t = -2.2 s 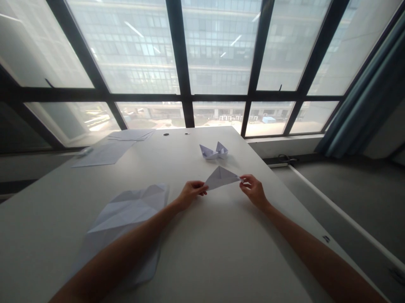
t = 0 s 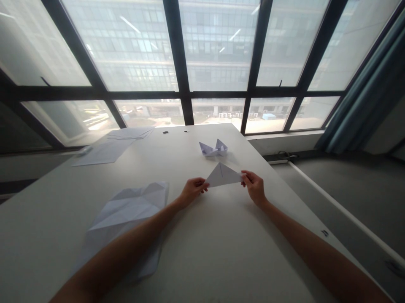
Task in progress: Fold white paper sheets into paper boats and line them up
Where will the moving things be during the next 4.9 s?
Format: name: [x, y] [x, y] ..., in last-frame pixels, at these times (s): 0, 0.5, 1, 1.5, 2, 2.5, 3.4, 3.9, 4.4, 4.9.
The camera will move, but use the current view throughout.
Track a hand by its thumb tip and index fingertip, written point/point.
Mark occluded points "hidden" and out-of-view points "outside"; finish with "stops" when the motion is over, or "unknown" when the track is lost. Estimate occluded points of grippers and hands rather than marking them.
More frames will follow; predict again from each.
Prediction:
white paper folded into a boat: [223, 175] [224, 175] [225, 186] [224, 188] [226, 188] [230, 183] [225, 181] [226, 184] [226, 183] [227, 187]
left hand: [210, 184]/[208, 186] [210, 183]/[210, 186] [211, 193]/[218, 187] [214, 196]/[222, 192] [218, 196]/[226, 183] [221, 196]/[225, 182] [218, 179]/[219, 173] [218, 184]/[223, 172] [221, 185]/[219, 171] [223, 189]/[226, 177]
right hand: [243, 176]/[242, 173] [241, 177]/[239, 177] [242, 182]/[240, 183] [236, 188]/[236, 188] [228, 192]/[227, 182] [238, 185]/[240, 176] [233, 183]/[233, 173] [238, 181]/[231, 175] [241, 181]/[236, 170] [235, 185]/[234, 175]

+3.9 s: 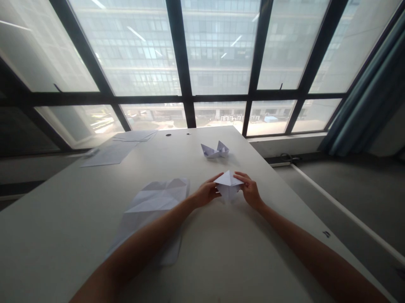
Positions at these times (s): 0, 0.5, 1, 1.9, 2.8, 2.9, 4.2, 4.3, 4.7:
white paper folded into a boat: [228, 185] [228, 184] [229, 188] [230, 193] [232, 197] [232, 197] [229, 193] stops
left hand: [220, 185]/[224, 173] [222, 186]/[221, 172] [225, 190]/[228, 178] [231, 202]/[232, 186] [230, 206]/[236, 191] [230, 206]/[236, 191] [223, 191]/[224, 191] [222, 188]/[223, 188] [220, 186]/[221, 182]
right hand: [239, 183]/[233, 176] [243, 182]/[237, 171] [236, 187]/[236, 177] [234, 191]/[230, 186] [236, 185]/[232, 181] [235, 186]/[231, 182] [238, 190]/[236, 192] [238, 188]/[236, 190] [238, 186]/[235, 183]

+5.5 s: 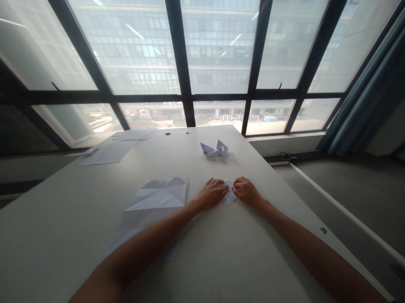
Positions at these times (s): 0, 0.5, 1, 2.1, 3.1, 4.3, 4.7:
white paper folded into a boat: [229, 192] [226, 189] [229, 196] [228, 189] [227, 185] [223, 186] [228, 181]
left hand: [226, 192]/[230, 188] [228, 196]/[227, 181] [226, 194]/[228, 184] [222, 181]/[225, 178] [229, 188]/[230, 186] [226, 182]/[227, 190] [229, 185]/[228, 196]
right hand: [233, 187]/[233, 191] [226, 195]/[226, 181] [233, 188]/[230, 183] [233, 184]/[237, 182] [232, 183]/[233, 187] [229, 185]/[236, 194] [233, 181]/[237, 190]

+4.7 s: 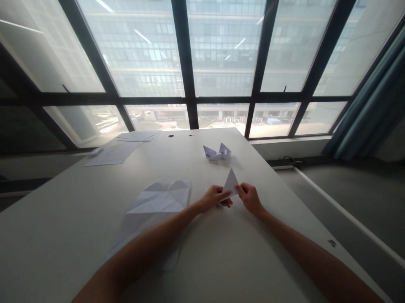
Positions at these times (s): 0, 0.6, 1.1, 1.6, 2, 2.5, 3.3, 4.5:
white paper folded into a boat: [231, 185] [230, 189] [230, 190] [228, 192] [230, 190] [231, 186] [231, 191] [231, 197]
left hand: [232, 190]/[231, 201] [225, 183]/[232, 196] [230, 187]/[233, 196] [232, 192]/[232, 196] [230, 188]/[231, 182] [224, 182]/[229, 182] [234, 196]/[232, 195] [231, 187]/[231, 197]
right hand: [236, 186]/[240, 195] [236, 187]/[239, 196] [236, 186]/[240, 195] [232, 194]/[236, 194] [237, 189]/[235, 185] [242, 185]/[236, 185] [232, 194]/[234, 194] [234, 188]/[237, 197]

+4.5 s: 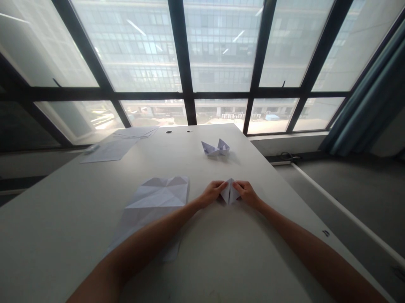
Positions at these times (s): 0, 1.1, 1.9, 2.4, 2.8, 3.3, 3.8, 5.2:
white paper folded into a boat: [230, 192] [226, 177] [227, 188] [230, 191] [229, 191] [226, 184] [226, 185] [222, 182]
left hand: [229, 182]/[229, 191] [210, 169]/[215, 170] [230, 187]/[228, 178] [229, 185]/[230, 185] [222, 177]/[225, 176] [224, 179]/[226, 182] [222, 176]/[224, 178] [213, 178]/[213, 174]
right hand: [232, 183]/[235, 192] [240, 177]/[240, 177] [229, 188]/[235, 195] [230, 188]/[238, 195] [230, 190]/[236, 197] [228, 194]/[231, 197] [228, 193]/[231, 196] [223, 189]/[221, 188]

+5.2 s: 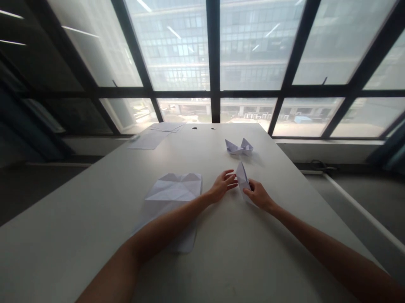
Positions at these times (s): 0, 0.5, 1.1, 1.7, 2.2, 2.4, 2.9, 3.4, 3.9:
white paper folded into a boat: [243, 181] [214, 176] [205, 185] [208, 189] stops
left hand: [234, 176]/[234, 171] [216, 183]/[212, 172] [203, 186]/[204, 176] [206, 186]/[208, 186] [204, 188]/[207, 183] stops
right hand: [243, 189]/[241, 187] [213, 187]/[216, 186] [202, 186]/[207, 187] [208, 186]/[208, 186] [211, 186]/[212, 183] [211, 186]/[212, 183] [209, 184]/[207, 181] stops

